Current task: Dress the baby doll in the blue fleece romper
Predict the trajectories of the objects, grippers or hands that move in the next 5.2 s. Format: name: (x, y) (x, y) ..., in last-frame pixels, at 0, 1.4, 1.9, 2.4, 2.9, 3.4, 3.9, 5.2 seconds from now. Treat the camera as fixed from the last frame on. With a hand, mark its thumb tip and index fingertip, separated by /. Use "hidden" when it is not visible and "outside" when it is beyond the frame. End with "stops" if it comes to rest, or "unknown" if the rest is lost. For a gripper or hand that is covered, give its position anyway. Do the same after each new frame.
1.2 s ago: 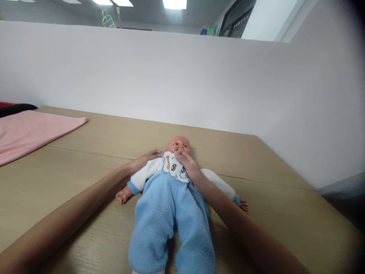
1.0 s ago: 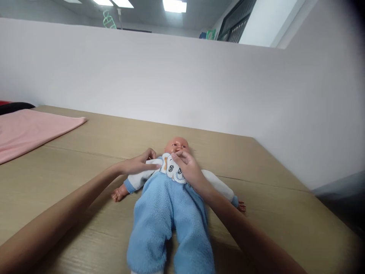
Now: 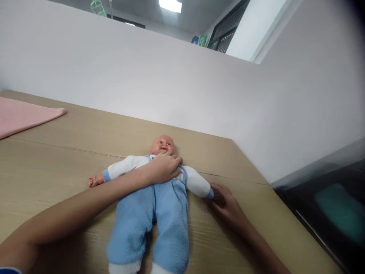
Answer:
blue fleece romper: (155, 199) (152, 205) (151, 204) (152, 206) (151, 206) (152, 202) (155, 200) (156, 206)
left hand: (182, 171)/(180, 169) (180, 170)/(183, 168) (176, 163)/(179, 162) (172, 162)/(177, 163) (173, 163)/(175, 165) (143, 172)/(141, 172) (137, 172)/(132, 175) outside
right hand: (207, 198)/(207, 185) (191, 173)/(189, 178) unknown

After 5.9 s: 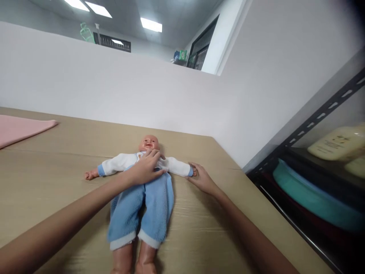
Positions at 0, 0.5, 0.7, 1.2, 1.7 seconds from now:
baby doll: (146, 175) (145, 171) (144, 169) (141, 159) (139, 154)
blue fleece romper: (144, 193) (142, 195) (141, 193) (136, 189) (136, 185)
left hand: (165, 171)/(164, 161) (166, 162)/(168, 156) (164, 153)/(165, 146) (144, 141)/(142, 141) (135, 137)/(135, 138)
right hand: (187, 176)/(188, 166) (179, 171)/(182, 153) (168, 177)/(166, 172) (151, 163)/(152, 162) (153, 150)/(150, 155)

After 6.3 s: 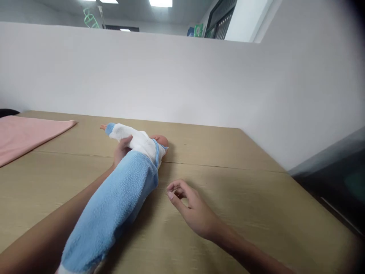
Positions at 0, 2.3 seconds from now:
baby doll: (138, 158) (172, 200)
blue fleece romper: (117, 198) (171, 240)
left hand: (134, 134)/(144, 137) (146, 211)/(154, 179)
right hand: (168, 193)/(168, 193) (201, 216)/(200, 203)

